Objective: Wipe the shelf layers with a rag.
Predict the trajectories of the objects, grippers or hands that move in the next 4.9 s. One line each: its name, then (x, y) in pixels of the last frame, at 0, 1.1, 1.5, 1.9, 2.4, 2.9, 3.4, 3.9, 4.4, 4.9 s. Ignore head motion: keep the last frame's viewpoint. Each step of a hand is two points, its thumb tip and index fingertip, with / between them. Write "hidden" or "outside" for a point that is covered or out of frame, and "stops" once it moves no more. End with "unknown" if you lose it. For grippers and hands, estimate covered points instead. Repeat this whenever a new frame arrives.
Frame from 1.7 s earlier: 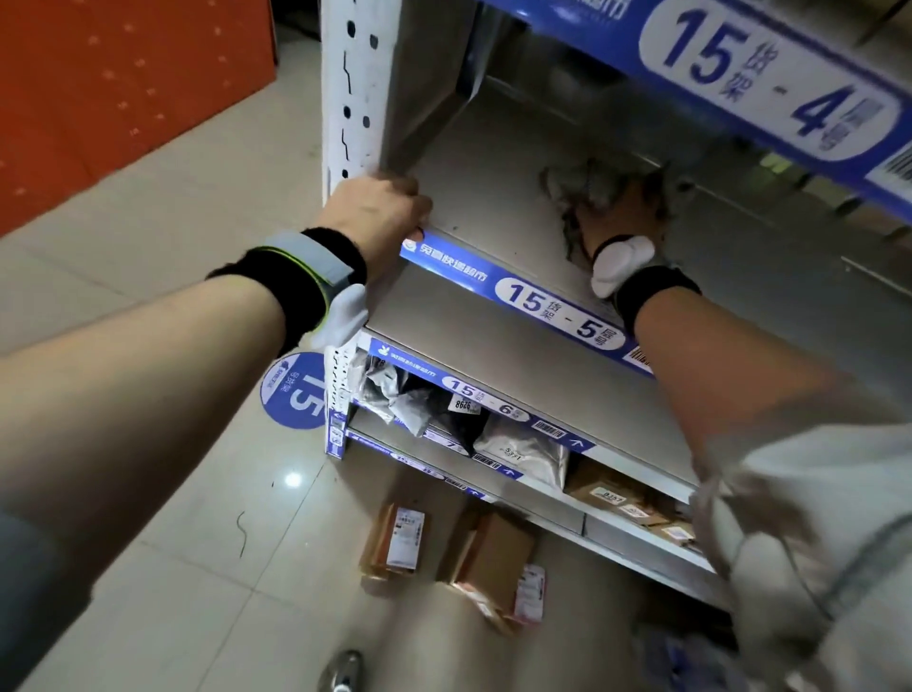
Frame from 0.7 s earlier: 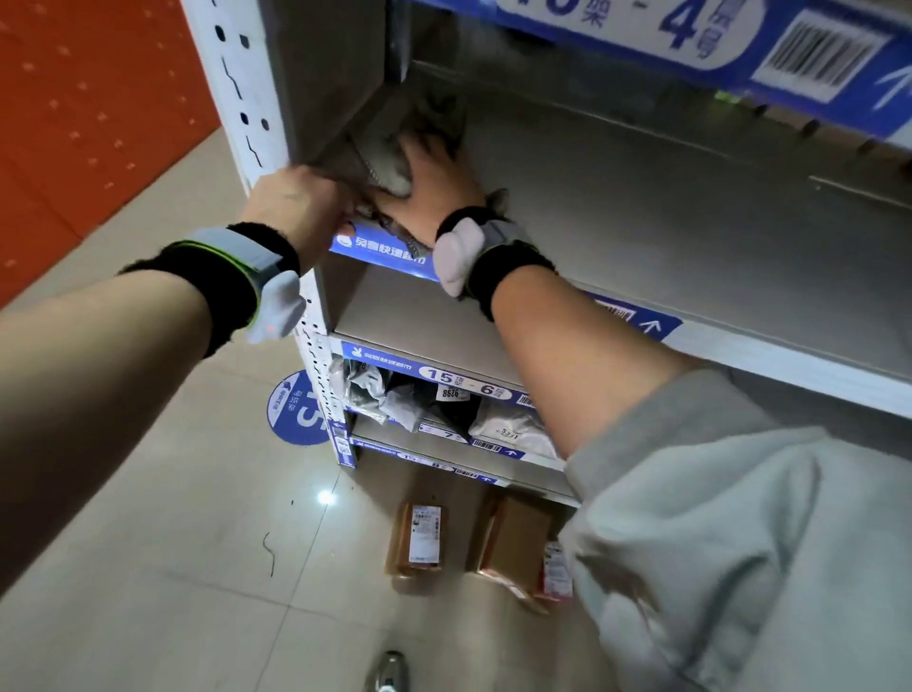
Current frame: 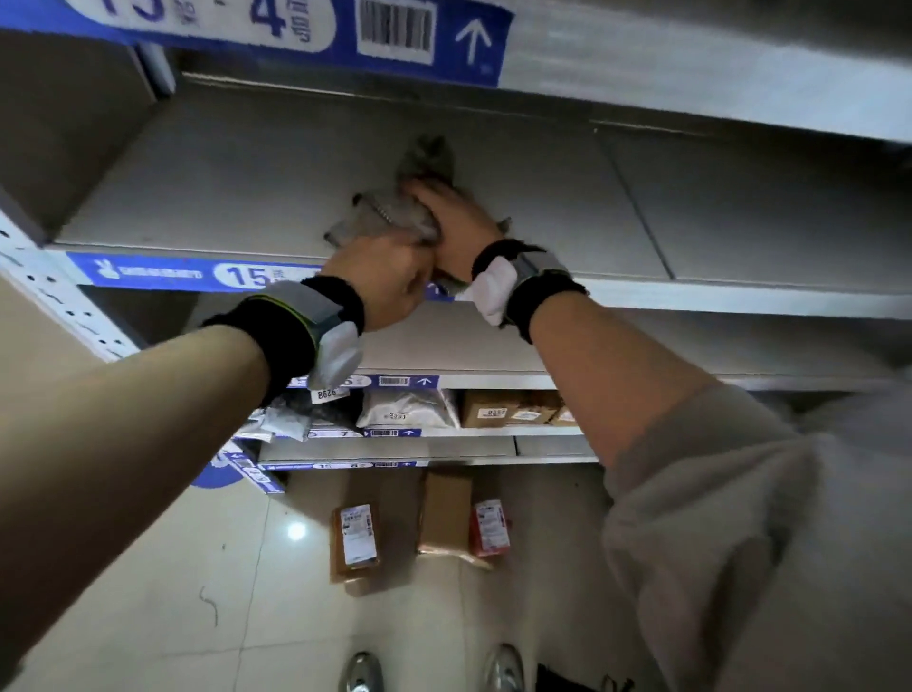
gray rag: (402, 207) (780, 218) (774, 232) (738, 220) (873, 319) (745, 353) (766, 331) (698, 324) (563, 321) (540, 313)
left hand: (410, 281)/(418, 276) (620, 336)/(619, 269) (703, 331)/(719, 274) (698, 346)/(717, 279) (705, 359)/(733, 300) (664, 392)/(683, 365) (650, 375)/(674, 362) (653, 378)/(675, 362) (513, 394)/(513, 370) (501, 412)/(515, 368)
right hand: (397, 242)/(402, 203) (747, 233)/(794, 213) (759, 251)/(785, 213) (723, 232)/(744, 200) (841, 329)/(886, 308) (725, 358)/(755, 344) (745, 336)/(776, 317) (688, 337)/(709, 311) (555, 332)/(564, 309) (514, 327)/(538, 301)

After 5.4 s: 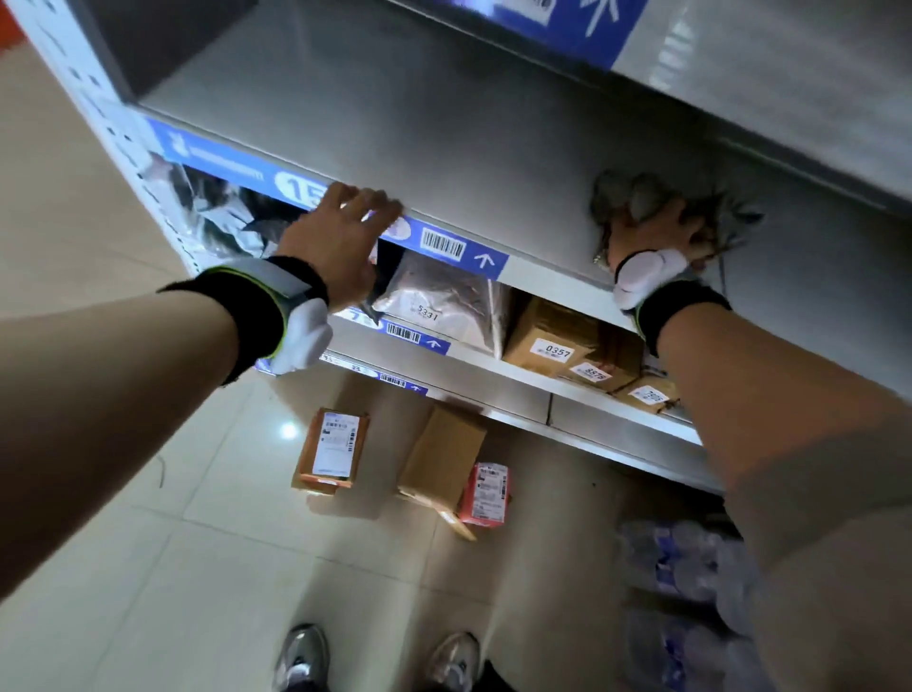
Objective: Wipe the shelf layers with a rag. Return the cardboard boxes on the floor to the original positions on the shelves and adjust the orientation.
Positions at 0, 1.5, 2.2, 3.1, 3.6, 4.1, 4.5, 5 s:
gray rag: (663, 207) (357, 181) outside outside hidden hidden hidden hidden
pink box labeled 9048: (486, 494) (486, 494) (486, 494) (486, 494) (486, 494) (486, 494) (480, 489) (504, 482)
left hand: (373, 256)/(391, 204) (204, 194)/(233, 179) unknown
right hand: (618, 205)/(680, 198) (311, 184)/(345, 155) unknown

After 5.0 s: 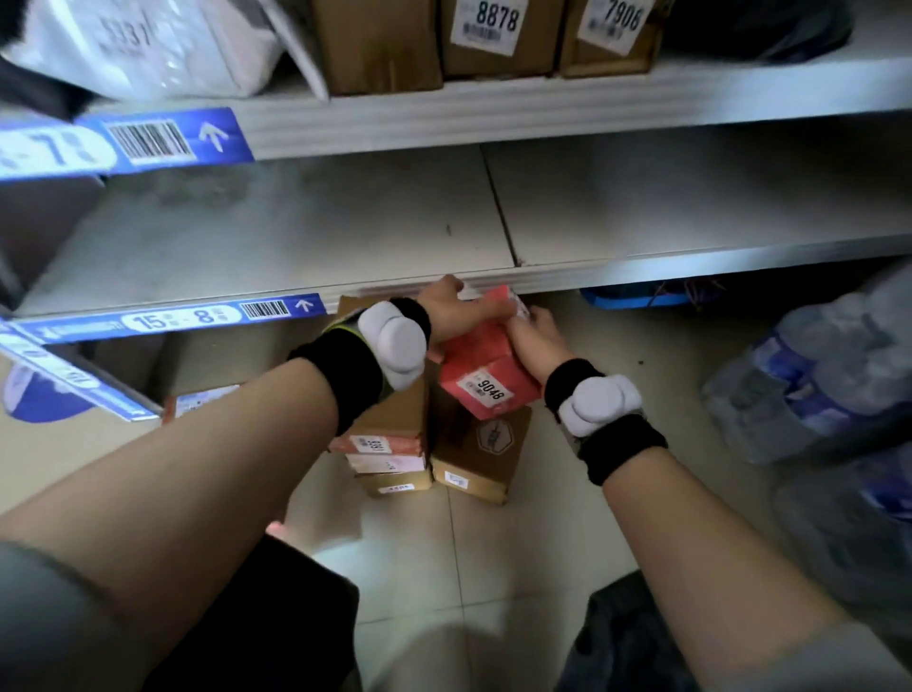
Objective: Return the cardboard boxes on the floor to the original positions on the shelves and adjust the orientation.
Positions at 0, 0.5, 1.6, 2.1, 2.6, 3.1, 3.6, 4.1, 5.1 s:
pink box labeled 9048: (487, 364) (486, 305) (494, 244) hidden hidden hidden hidden hidden outside
brown box labeled 9275: (480, 454) (480, 454) (640, 273) hidden hidden hidden hidden hidden hidden
left hand: (522, 297)/(468, 292) (500, 264)/(482, 273) (485, 171)/(482, 215) unknown
right hand: (482, 304)/(520, 307) (491, 391)/(524, 361) (661, 314)/(649, 323) unknown

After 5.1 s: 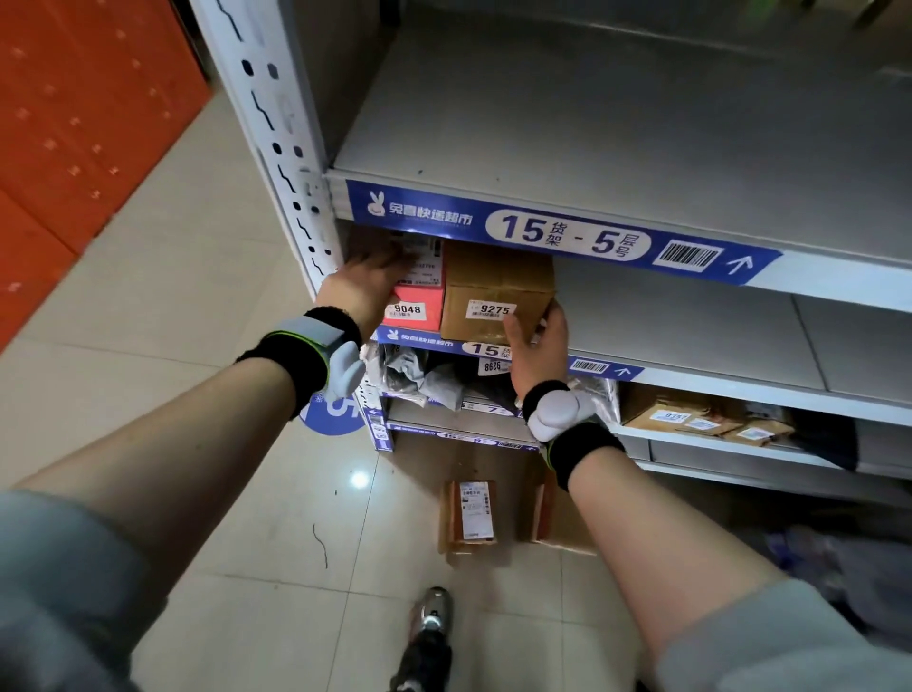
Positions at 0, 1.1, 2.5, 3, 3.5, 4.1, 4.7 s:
orange-brown box labeled 4468: (472, 515) (472, 515) (476, 508) (443, 508) (427, 504) (462, 526) (877, 299)
small brown box labeled 1143: hidden hidden (467, 553) (467, 537) (472, 523) (521, 534) outside
left hand: (391, 290)/(412, 254) (386, 347)/(393, 314) (503, 502)/(463, 477) (468, 511)/(427, 479) (448, 501)/(408, 480) (471, 499)/(471, 527) unknown
right hand: (501, 312)/(529, 298) (516, 366)/(537, 340) (499, 484)/(485, 500) (451, 530)/(477, 495) (453, 515)/(493, 487) (515, 505)/(504, 517) (898, 352)/(841, 397)

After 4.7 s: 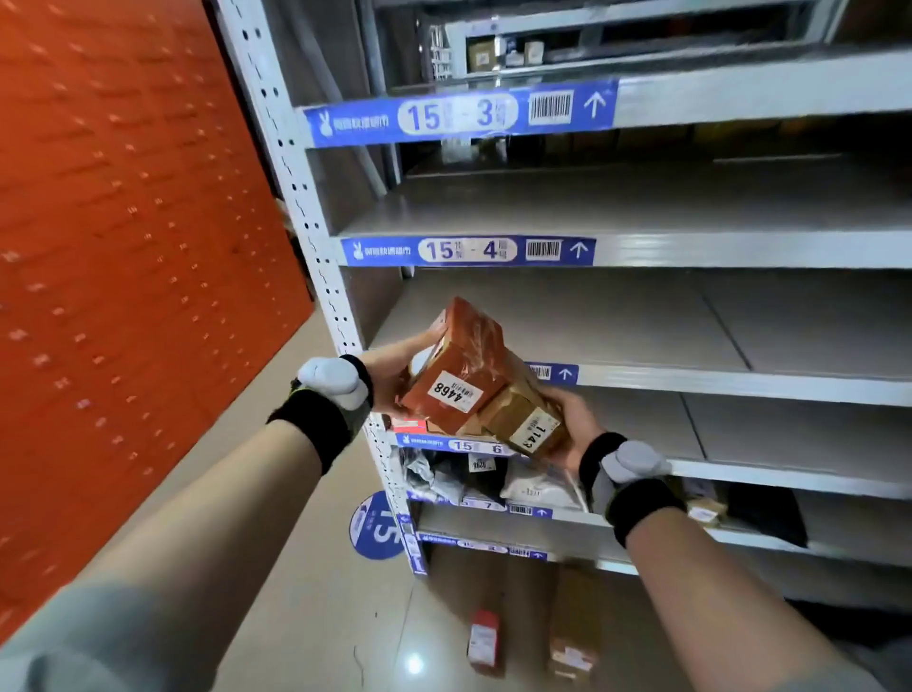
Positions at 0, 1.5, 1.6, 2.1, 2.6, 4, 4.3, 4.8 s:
orange-brown box labeled 4468: (456, 367) (354, 203) (366, 207) (334, 211) (353, 228) (359, 200) stops
small brown box labeled 1143: (523, 410) (438, 224) (433, 223) (428, 213) (396, 219) (390, 199) stops
left hand: (450, 326)/(446, 379) (346, 142)/(360, 201) (354, 141)/(358, 193) (321, 167)/(324, 197) (382, 205)/(364, 185) (362, 240)/(359, 158) (356, 222)/(358, 158) (362, 236)/(353, 160)
right hand: (536, 391)/(521, 408) (491, 198)/(486, 212) (486, 197)/(482, 211) (451, 175)/(466, 171) (382, 158)/(421, 187) (403, 234)/(438, 166) (403, 237)/(427, 192) (396, 235)/(426, 194)

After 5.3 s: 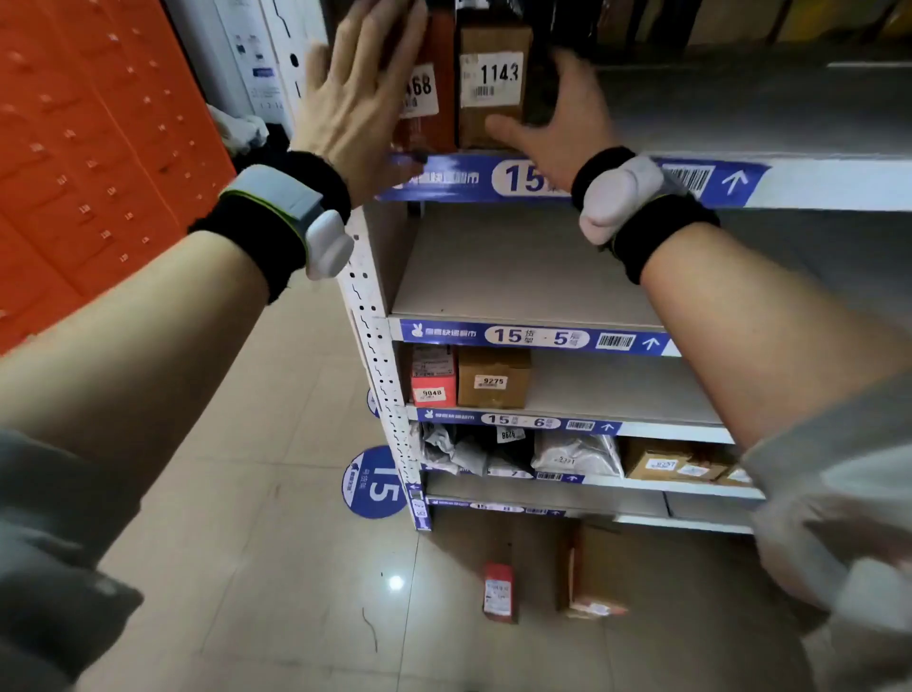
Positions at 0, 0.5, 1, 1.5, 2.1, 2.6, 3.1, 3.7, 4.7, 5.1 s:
orange-brown box labeled 4468: (425, 86) hidden hidden hidden hidden hidden hidden hidden (407, 108) (407, 108)
small brown box labeled 1143: (493, 86) hidden hidden hidden hidden hidden hidden hidden (493, 107) (493, 107)
red and white box labeled 5040: (499, 591) (499, 591) (499, 596) (481, 587) (506, 570) (529, 557) (556, 534) (574, 548) (443, 475) (434, 477)
brown box with red tape labeled 9391: (596, 569) (596, 569) (596, 569) (596, 569) (596, 569) (596, 569) (595, 571) (650, 598) (541, 450) (495, 413)
left hand: (424, 154)/(409, 7) (503, 440)/(498, 440) (500, 588)/(493, 590) (489, 558)/(484, 549) (511, 586)/(509, 558) (533, 561)/(528, 525) (566, 532)/(536, 499) (578, 560)/(552, 501) (438, 491)/(435, 426) (434, 485)/(429, 384)
right hand: (486, 120)/(534, 67) (541, 412)/(534, 398) (501, 599)/(498, 573) (472, 565)/(480, 563) (500, 545)/(498, 550) (564, 511)/(571, 511) (574, 545)/(601, 522) (667, 545)/(651, 571) (555, 408)/(556, 435) (525, 363)/(515, 385)

